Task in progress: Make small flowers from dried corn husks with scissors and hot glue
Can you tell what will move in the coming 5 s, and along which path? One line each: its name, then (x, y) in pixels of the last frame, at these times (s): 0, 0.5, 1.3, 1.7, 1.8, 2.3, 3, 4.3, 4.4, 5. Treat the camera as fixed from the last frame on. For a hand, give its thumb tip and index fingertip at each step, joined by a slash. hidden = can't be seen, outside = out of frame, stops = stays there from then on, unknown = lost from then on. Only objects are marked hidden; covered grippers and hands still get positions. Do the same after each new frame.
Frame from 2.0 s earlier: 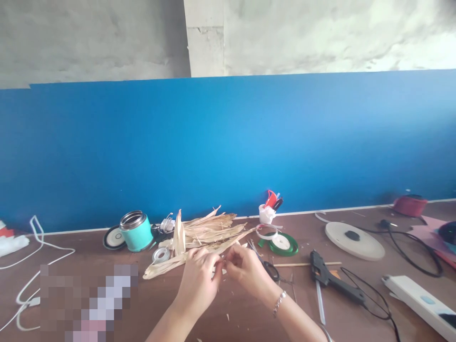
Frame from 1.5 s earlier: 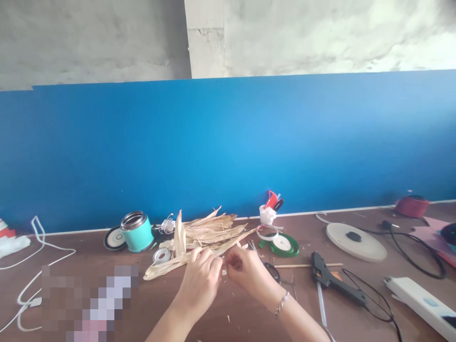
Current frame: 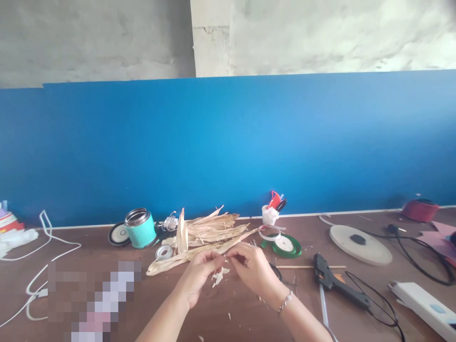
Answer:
right hand: (235, 259)/(227, 262) (235, 263)/(224, 252) (232, 267)/(220, 267) (231, 262)/(222, 263) (231, 262)/(221, 261) (235, 256)/(228, 260) (231, 257)/(227, 263) (231, 263)/(229, 271) (231, 262)/(229, 271) (233, 264)/(233, 271)

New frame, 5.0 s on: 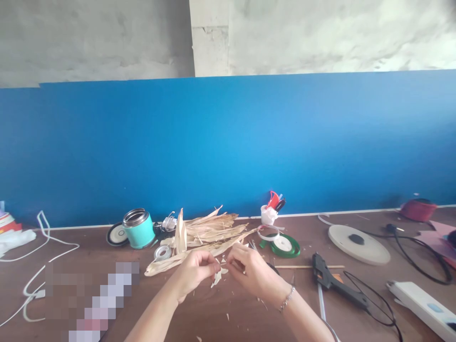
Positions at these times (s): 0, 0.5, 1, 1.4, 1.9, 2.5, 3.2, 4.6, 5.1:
thin rolled corn husk strip: (222, 264) (224, 260) (225, 256) (222, 255) (218, 255) (217, 259) (216, 255) (226, 260) (228, 258)
left hand: (223, 264)/(218, 272) (227, 263)/(229, 266) (225, 256)/(226, 263) (220, 251)/(221, 258) (218, 248)/(219, 255) (219, 251)/(216, 262) (213, 244)/(215, 256) (228, 261)/(225, 269) (231, 262)/(229, 272)
right hand: (232, 264)/(231, 272) (234, 262)/(230, 269) (236, 258)/(232, 264) (229, 258)/(227, 263) (228, 260)/(224, 257) (217, 264)/(221, 272) (216, 263)/(218, 271) (227, 257)/(223, 259) (230, 249)/(231, 260)

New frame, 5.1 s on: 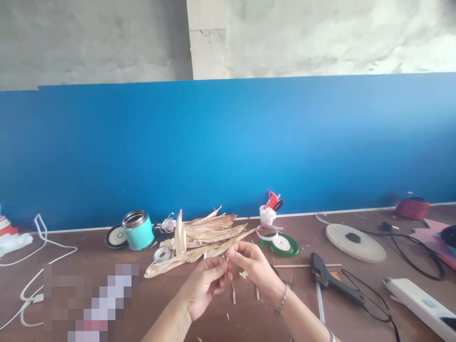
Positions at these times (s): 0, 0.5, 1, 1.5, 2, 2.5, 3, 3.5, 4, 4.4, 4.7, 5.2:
thin rolled corn husk strip: (227, 258) (228, 258) (228, 260) (209, 238) (202, 251) (207, 252) (217, 260) (214, 257) (217, 261) (216, 264) stops
small corn husk petal: (224, 271) (224, 271) (224, 271) (224, 271) (224, 271) (219, 261) (217, 258) (215, 262) (218, 261) (217, 264) stops
left hand: (230, 262)/(228, 272) (232, 263)/(230, 274) (234, 262)/(231, 271) (211, 243)/(213, 250) (206, 256)/(207, 261) (210, 258)/(212, 259) (218, 265)/(220, 266) (217, 264)/(218, 264) (219, 267)/(220, 267) (216, 266)/(217, 268) stops
right hand: (229, 249)/(231, 260) (229, 251)/(233, 262) (226, 253)/(230, 261) (249, 230)/(244, 228) (232, 273)/(223, 270) (227, 262)/(226, 267) (226, 266)/(223, 272) (220, 265)/(215, 268) (223, 264)/(222, 268) (223, 266)/(220, 271) (223, 274)/(217, 277) (223, 272)/(220, 265)

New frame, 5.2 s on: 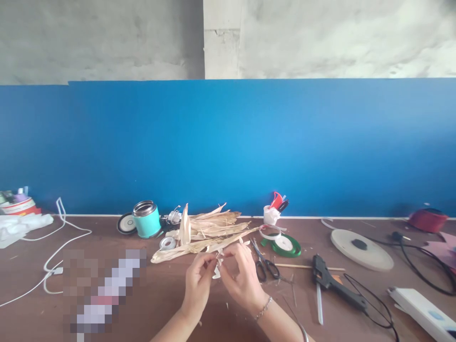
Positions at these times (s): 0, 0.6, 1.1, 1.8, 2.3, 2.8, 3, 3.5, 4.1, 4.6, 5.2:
left hand: (217, 260)/(218, 261) (222, 264)/(224, 267) (219, 259)/(218, 266) (223, 260)/(223, 270) (223, 260)/(224, 269) (229, 267)/(225, 272) (227, 266)/(225, 273) (229, 267)/(227, 274) (229, 266)/(221, 273) (228, 264)/(225, 274) (225, 264)/(223, 274)
right hand: (224, 264)/(223, 257) (222, 259)/(221, 270) (223, 260)/(225, 247) (226, 257)/(221, 256) (226, 260)/(221, 259) (222, 262)/(225, 268) (223, 258)/(225, 263) (222, 263)/(229, 269) (221, 257)/(231, 264) (224, 259)/(224, 262) (221, 257)/(225, 259)

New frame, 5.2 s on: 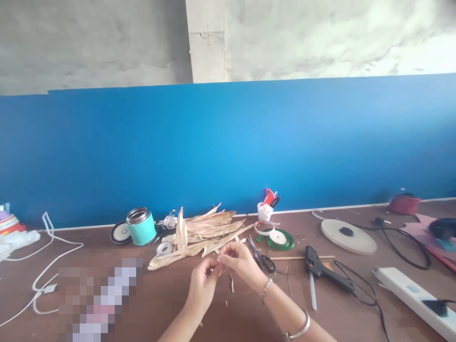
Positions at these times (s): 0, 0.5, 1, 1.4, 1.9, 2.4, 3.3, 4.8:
black hot glue gun: (322, 269) (322, 269) (322, 269) (319, 266) (280, 230) (253, 225) (251, 227) (248, 229)
thin rolled corn husk strip: (218, 259) (223, 257) (238, 248) (230, 246) (232, 251) (238, 255) (218, 241) (233, 252)
small corn husk petal: (217, 254) (219, 253) hidden hidden hidden hidden (233, 263) (233, 263)
left hand: (223, 263)/(221, 274) (227, 264)/(228, 271) (240, 251)/(240, 256) (236, 253)/(236, 255) (236, 255)/(237, 264) (240, 259)/(241, 269) (218, 244)/(220, 247) (234, 254)/(236, 262)
right hand: (218, 257)/(222, 258) (221, 254)/(228, 258) (337, 274)/(329, 266) (341, 275)/(322, 256) (262, 240)/(270, 232) (240, 242)/(247, 234) (241, 232)/(244, 237) (236, 245)/(240, 241)

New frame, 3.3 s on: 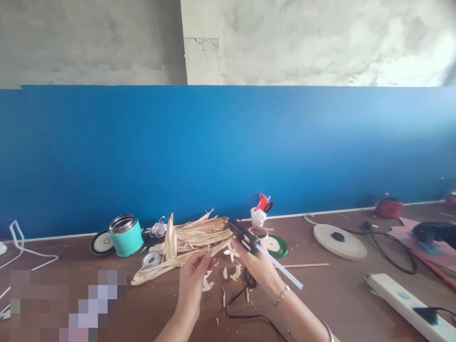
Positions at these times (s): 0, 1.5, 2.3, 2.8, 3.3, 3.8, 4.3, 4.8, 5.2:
black hot glue gun: (244, 237) (241, 238) (240, 239) (236, 244) (226, 256) stops
thin rolled corn husk strip: (209, 250) (225, 262) (225, 261) (211, 251) (206, 247) stops
left hand: (210, 254)/(212, 257) (226, 265)/(229, 273) (222, 265)/(227, 271) (211, 253)/(213, 260) (208, 250)/(209, 253) stops
right hand: (234, 241)/(237, 245) (229, 254)/(233, 250) (228, 254)/(232, 248) (228, 250)/(231, 253) (225, 261)/(225, 263) (226, 261)/(226, 267) (228, 263)/(227, 268) (228, 262)/(226, 266) (230, 262)/(229, 268)

